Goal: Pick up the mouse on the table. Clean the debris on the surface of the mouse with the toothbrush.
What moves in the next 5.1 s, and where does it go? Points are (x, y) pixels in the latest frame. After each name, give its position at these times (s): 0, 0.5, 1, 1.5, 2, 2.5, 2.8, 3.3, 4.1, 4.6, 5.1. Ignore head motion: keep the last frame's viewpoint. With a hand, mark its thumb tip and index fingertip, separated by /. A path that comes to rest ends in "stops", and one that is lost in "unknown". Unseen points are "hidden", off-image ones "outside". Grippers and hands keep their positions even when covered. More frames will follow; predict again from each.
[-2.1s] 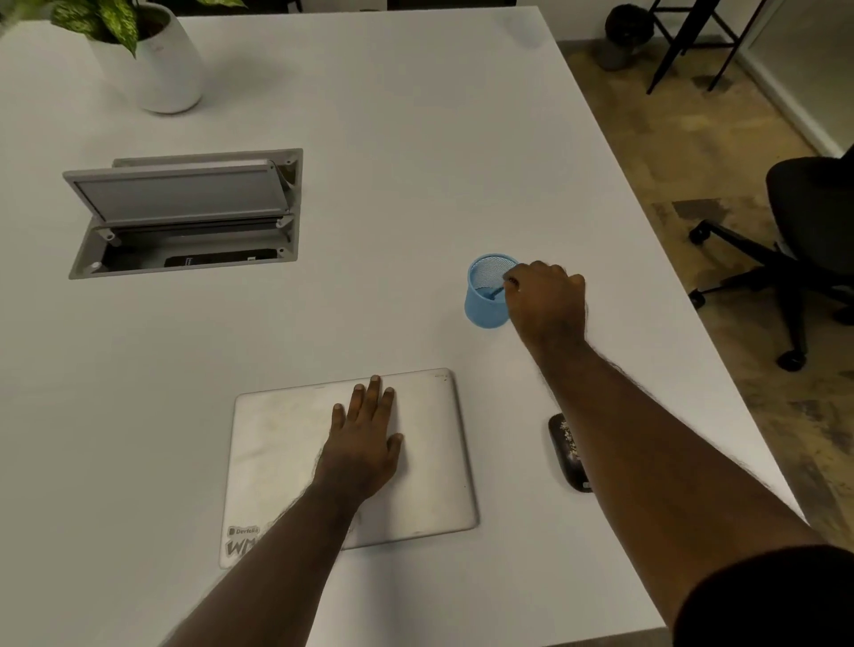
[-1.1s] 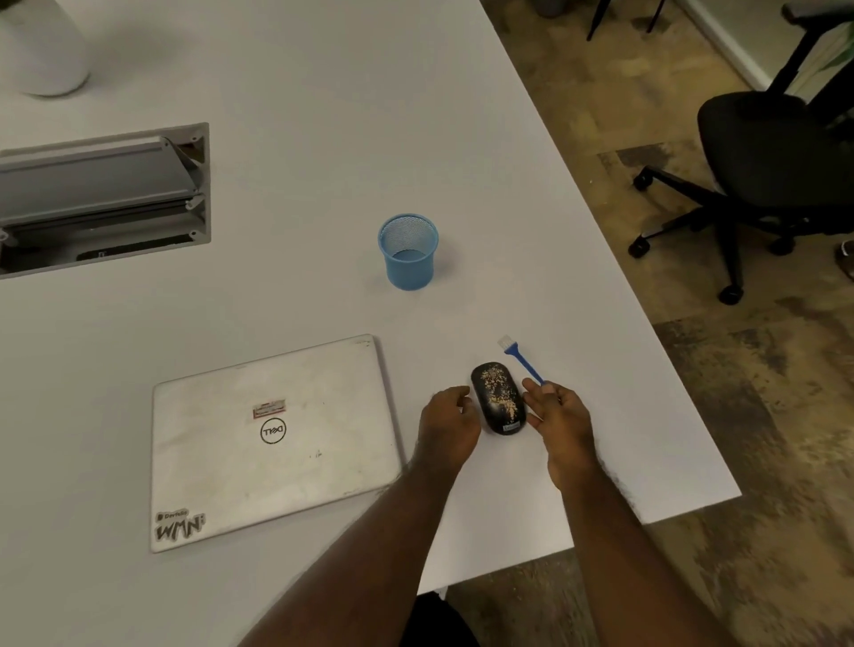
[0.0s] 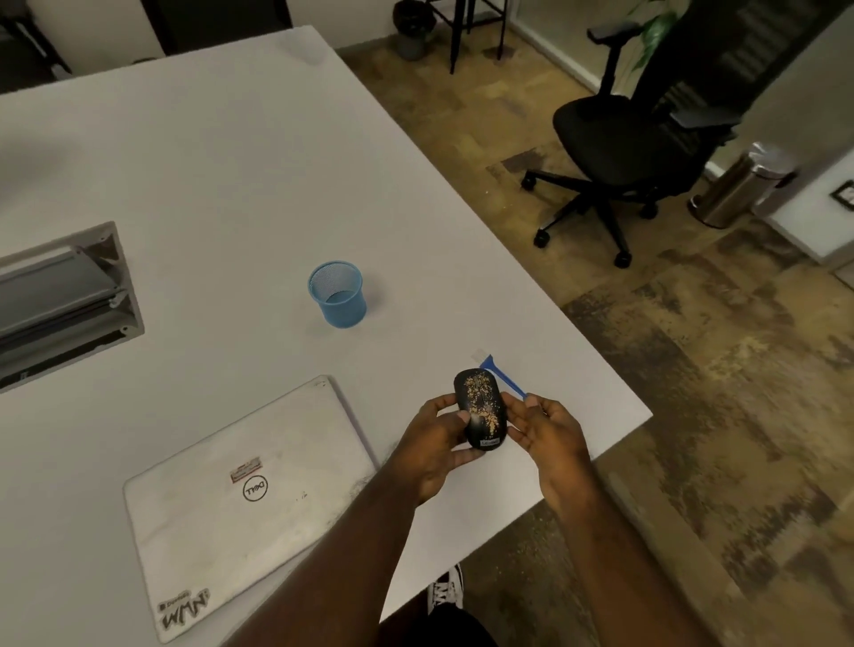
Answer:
small blue brush with white bristles: (504, 379) (644, 530) outside outside outside outside outside outside outside outside outside
black computer mouse: (480, 408) (541, 492) (662, 576) (704, 594) (737, 614) (751, 617) (755, 624) (763, 625) (767, 645) outside outside
left hand: (472, 419)/(465, 400) (525, 516)/(524, 480) (654, 605)/(661, 578) (711, 629)/(697, 588) outside/(729, 603) outside/(742, 607) outside/(749, 613) outside/(757, 613) outside/(767, 632) outside/(771, 639) outside/(781, 645)
right hand: (529, 399)/(518, 395) (671, 572)/(656, 565) outside outside outside outside outside outside outside outside outside

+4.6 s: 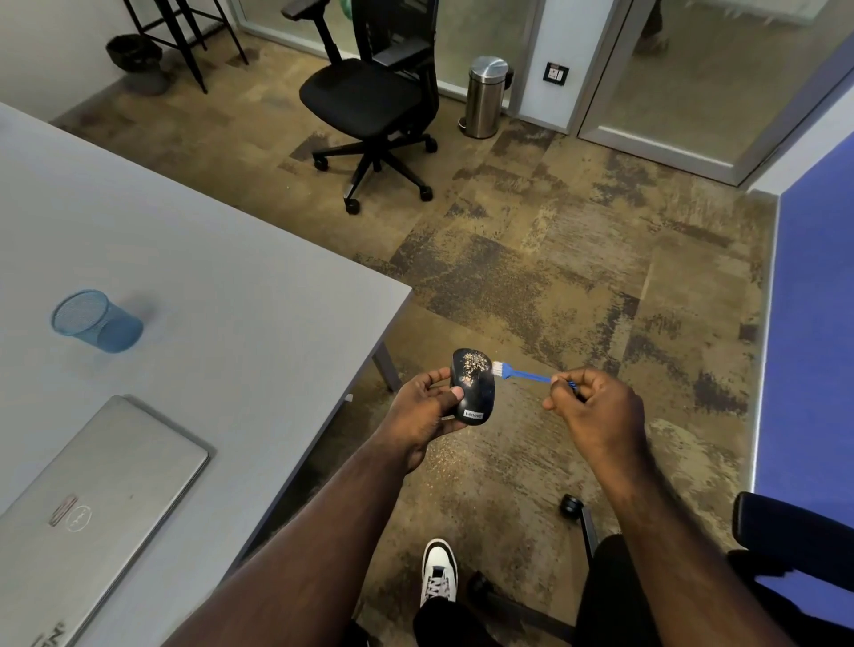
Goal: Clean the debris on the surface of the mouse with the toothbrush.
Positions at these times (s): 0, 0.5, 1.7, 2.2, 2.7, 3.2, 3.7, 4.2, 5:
small blue brush with white bristles: (532, 378) (528, 367) (523, 373) (533, 354) (544, 340) (529, 354) (554, 350) (532, 373) (522, 369)
left hand: (461, 394)/(462, 376) (463, 394)/(466, 375) (454, 379)/(452, 362) (457, 380)/(460, 360) (460, 381)/(467, 359) (460, 383)/(470, 362) (458, 383)/(467, 363) (462, 378)/(467, 359) (472, 380)/(479, 374)
right hand: (553, 382)/(549, 383) (549, 372)/(545, 369) (546, 382)/(541, 374) (556, 355)/(551, 356) (577, 342)/(570, 345) (563, 353)/(558, 354) (582, 351)/(578, 352) (566, 371)/(559, 371) (551, 367)/(548, 368)

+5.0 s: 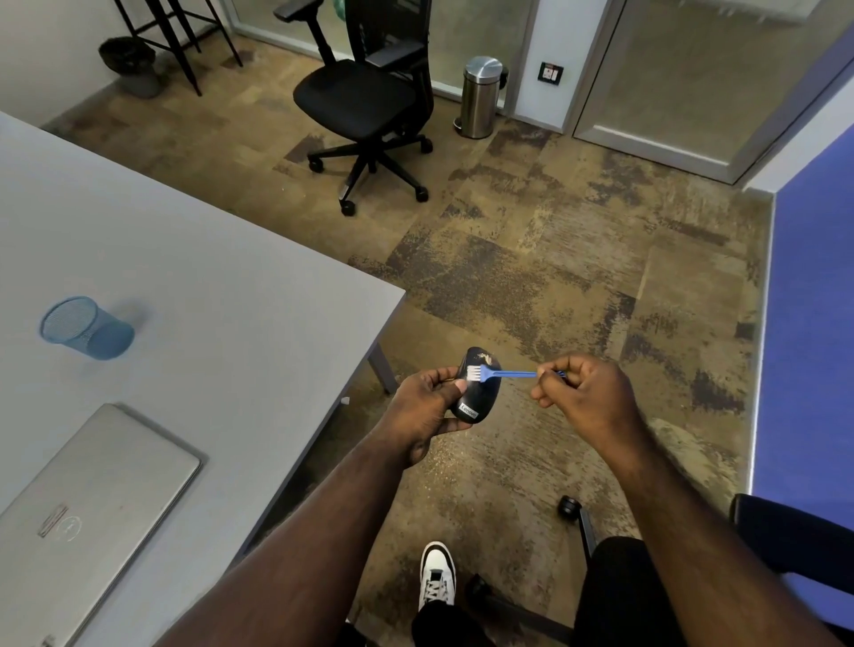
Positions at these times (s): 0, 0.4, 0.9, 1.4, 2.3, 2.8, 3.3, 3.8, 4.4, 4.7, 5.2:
small blue brush with white bristles: (514, 374) (528, 369) (527, 360) (545, 358) (518, 382) (532, 356) (546, 365) (537, 358) (516, 369) (501, 378) (533, 365)
right hand: (543, 372)/(540, 373) (553, 369)/(549, 370) (560, 362)/(554, 364) (571, 358)/(568, 360) (549, 385)/(544, 387) (561, 362)/(556, 366) (571, 365)/(566, 367) (556, 365)/(554, 360) (533, 372)/(533, 369) (517, 381)/(517, 379) (553, 363)/(552, 362)

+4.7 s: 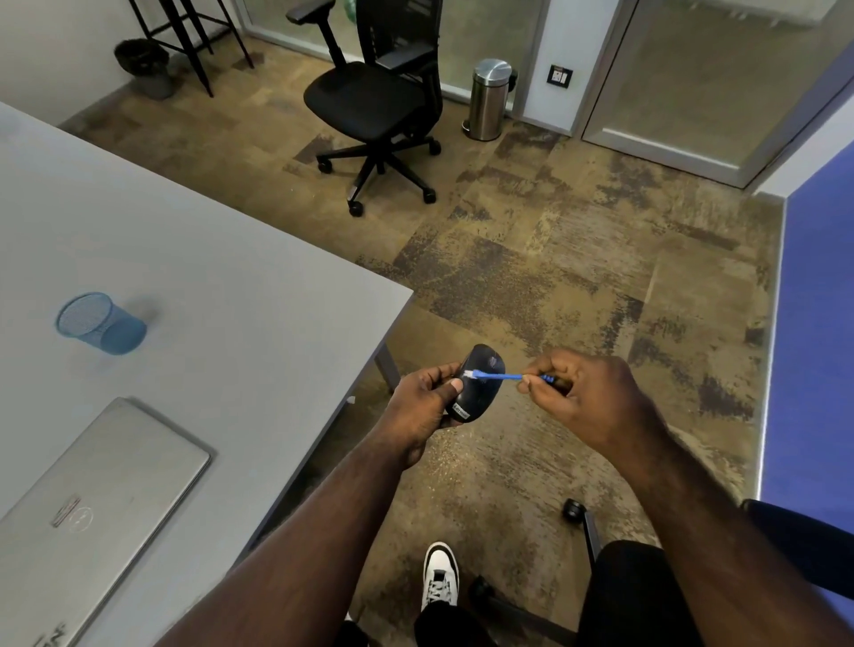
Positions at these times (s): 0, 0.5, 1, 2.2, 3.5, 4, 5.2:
small blue brush with white bristles: (510, 378) (541, 365) (529, 385) (552, 362) (526, 358) (544, 348) (517, 367)
left hand: (459, 382)/(471, 369) (458, 381)/(470, 369) (447, 379)/(461, 369) (452, 381)/(468, 368) (468, 388)/(452, 351) stops
right hand: (526, 381)/(525, 379) (562, 363)/(560, 363) (554, 386)/(550, 383) (579, 366)/(574, 368) (549, 360)/(545, 358) (567, 346)/(563, 347) (546, 371)/(541, 375)

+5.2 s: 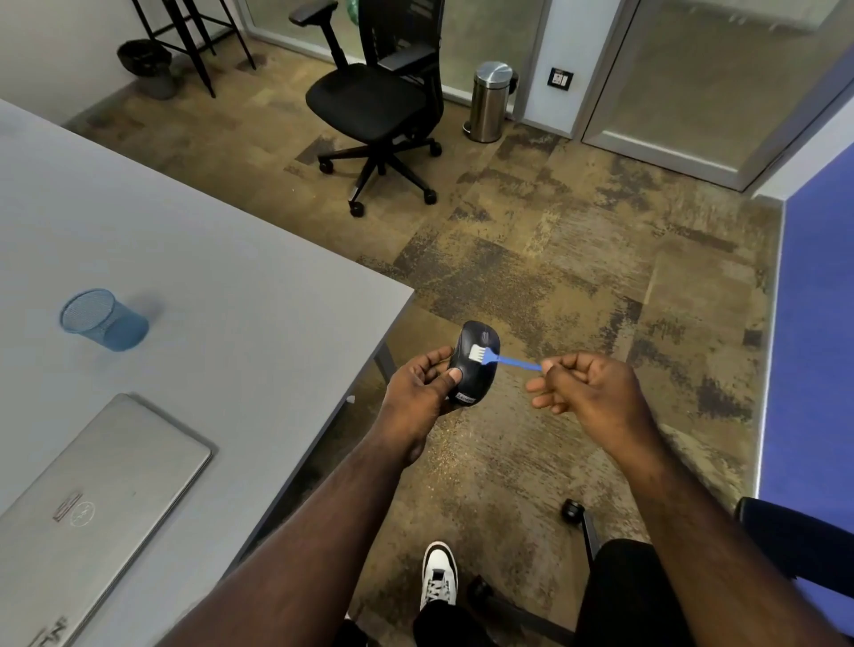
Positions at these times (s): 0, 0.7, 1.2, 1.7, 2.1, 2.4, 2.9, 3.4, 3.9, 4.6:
small blue brush with white bristles: (516, 363) (508, 390) (525, 370) (526, 344) (525, 343) (521, 347) (537, 333) (540, 334) (547, 336) (509, 368)
left hand: (458, 375)/(455, 352) (449, 371)/(459, 356) (446, 370)/(457, 362) (461, 383)/(466, 361) (461, 385)/(466, 359) (457, 381)/(462, 360) (460, 383)/(467, 361) (463, 383)/(471, 363) (455, 379)/(464, 362) (443, 375)/(454, 358)
right hand: (546, 366)/(540, 371) (537, 385)/(533, 388) (555, 370)/(551, 368) (555, 344)/(550, 349) (554, 343)/(547, 347) (550, 343)/(546, 347) (560, 332)/(555, 336) (560, 334)/(556, 338) (573, 336)/(570, 339) (529, 382)/(521, 374)

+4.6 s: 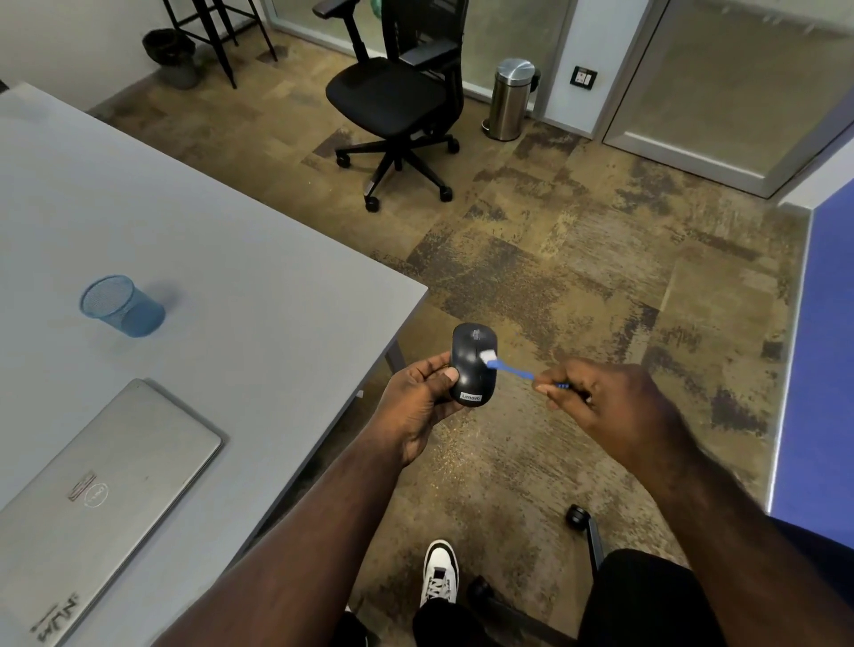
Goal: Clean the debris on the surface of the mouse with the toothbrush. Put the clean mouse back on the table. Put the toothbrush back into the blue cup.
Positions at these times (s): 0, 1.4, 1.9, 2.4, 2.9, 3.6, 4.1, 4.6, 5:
small blue brush with white bristles: (524, 374) (462, 320) (358, 328) (228, 331) (222, 330) (228, 334) (231, 339) (208, 316) (124, 276)
black computer mouse: (472, 364) (391, 359) (296, 367) (219, 378) (232, 364) (241, 360) stops
left hand: (456, 377)/(468, 360) (378, 375)/(385, 354) (279, 385)/(283, 363) (201, 394)/(208, 376) (222, 376)/(221, 368) (234, 373)/(228, 370) (239, 373)/(233, 369) (180, 386)/(164, 374) (143, 410)/(116, 411)
right hand: (545, 388)/(537, 380) (490, 327)/(487, 320) (384, 327)/(378, 322) (250, 345)/(245, 347) (249, 334)/(239, 340) (251, 334)/(246, 341) (252, 336)/(250, 346) (224, 307)/(227, 310) (142, 265)/(142, 265)

